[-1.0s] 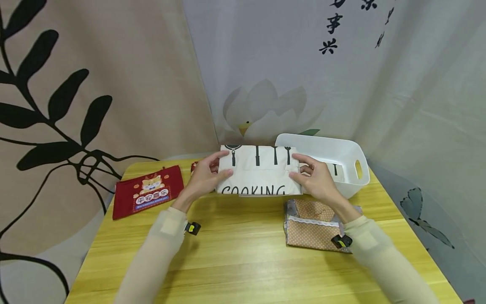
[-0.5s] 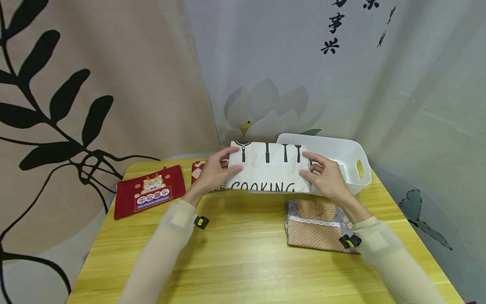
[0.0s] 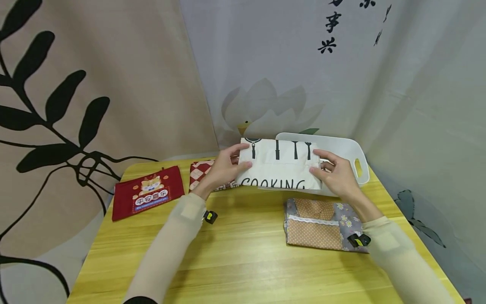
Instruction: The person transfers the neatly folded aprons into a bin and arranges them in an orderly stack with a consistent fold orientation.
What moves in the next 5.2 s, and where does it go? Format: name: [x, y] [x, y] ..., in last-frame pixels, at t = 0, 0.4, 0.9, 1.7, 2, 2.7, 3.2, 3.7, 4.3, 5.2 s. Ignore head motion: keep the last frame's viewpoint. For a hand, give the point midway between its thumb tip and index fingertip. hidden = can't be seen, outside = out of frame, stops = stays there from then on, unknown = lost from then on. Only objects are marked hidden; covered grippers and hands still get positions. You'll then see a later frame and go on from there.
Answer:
white apron with COOKING print: [278, 165] [288, 163] [298, 159] [312, 157] [314, 155] [317, 155] [318, 157] [313, 164] stops
left hand: [247, 155] [255, 153] [265, 150] [276, 145] [279, 144] [283, 143] [284, 145] [285, 147] [284, 148] [284, 155]
right hand: [306, 160] [315, 159] [325, 157] [337, 153] [339, 152] [343, 152] [344, 153] [344, 154] [339, 154] [338, 160]

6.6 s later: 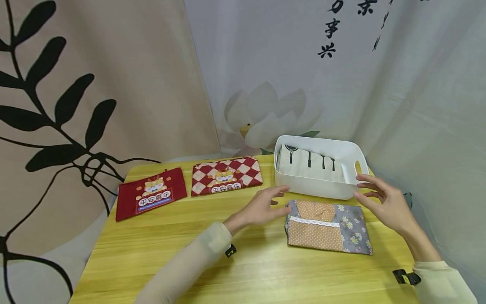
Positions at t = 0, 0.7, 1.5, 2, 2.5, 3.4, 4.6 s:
left hand: [286, 197] [290, 209] [291, 212] [290, 213] [290, 216] stops
right hand: [351, 186] [350, 203] [350, 210] [349, 214] stops

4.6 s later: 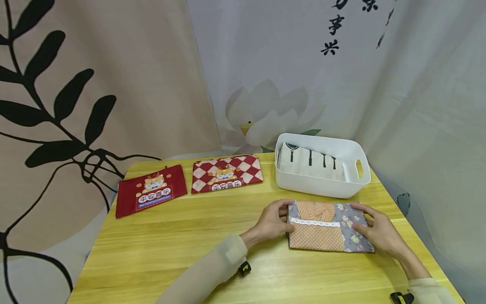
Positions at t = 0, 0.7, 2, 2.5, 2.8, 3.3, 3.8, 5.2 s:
orange dotted and gray floral apron: [330, 225] [329, 224] [322, 207] [320, 200] [321, 195] [321, 187] [323, 181] [321, 160]
left hand: [290, 216] [288, 216] [279, 197] [278, 188] [279, 184] [279, 175] [283, 169] [283, 150]
right hand: [347, 215] [345, 211] [345, 197] [345, 190] [346, 186] [346, 179] [350, 173] [347, 153]

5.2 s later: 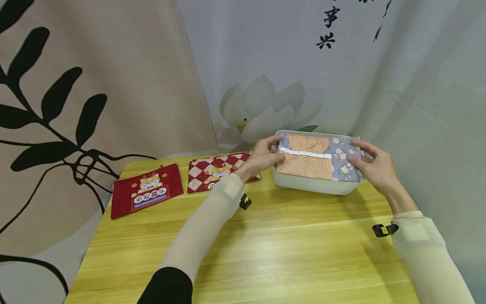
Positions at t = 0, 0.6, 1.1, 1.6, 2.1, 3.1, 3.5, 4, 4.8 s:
left hand: [279, 147] [279, 143] [279, 143] [279, 143] [280, 143] [279, 143] [272, 144] [257, 146] [234, 151]
right hand: [344, 149] [342, 145] [341, 145] [341, 147] [340, 147] [327, 148] [317, 147] [303, 147] [277, 146]

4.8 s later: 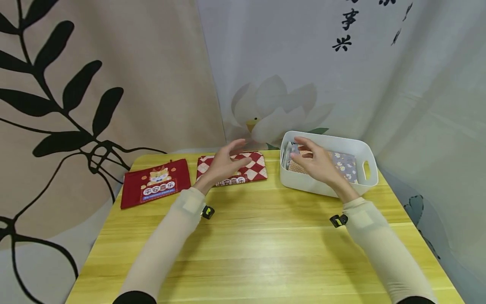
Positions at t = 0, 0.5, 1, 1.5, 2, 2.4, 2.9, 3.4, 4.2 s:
left hand: [244, 150] [228, 151] [215, 154] [206, 159] [202, 163] [202, 166] [202, 166] stops
right hand: [288, 146] [270, 147] [253, 149] [241, 156] [239, 159] [239, 161] [243, 161] [245, 162] [249, 163]

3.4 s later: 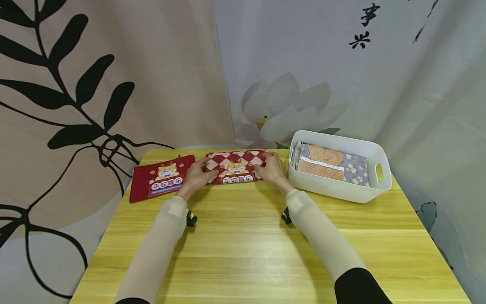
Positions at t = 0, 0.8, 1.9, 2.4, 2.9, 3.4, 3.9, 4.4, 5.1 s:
red and white checkered apron: [236, 167] [236, 170] [232, 173] [228, 173] [225, 171] [224, 168] [226, 164] [232, 161] [244, 157]
left hand: [209, 164] [208, 166] [204, 169] [199, 169] [195, 168] [193, 165] [194, 161] [197, 157] [209, 152]
right hand: [254, 160] [257, 162] [254, 164] [251, 163] [249, 160] [249, 156] [252, 152] [258, 149] [271, 148]

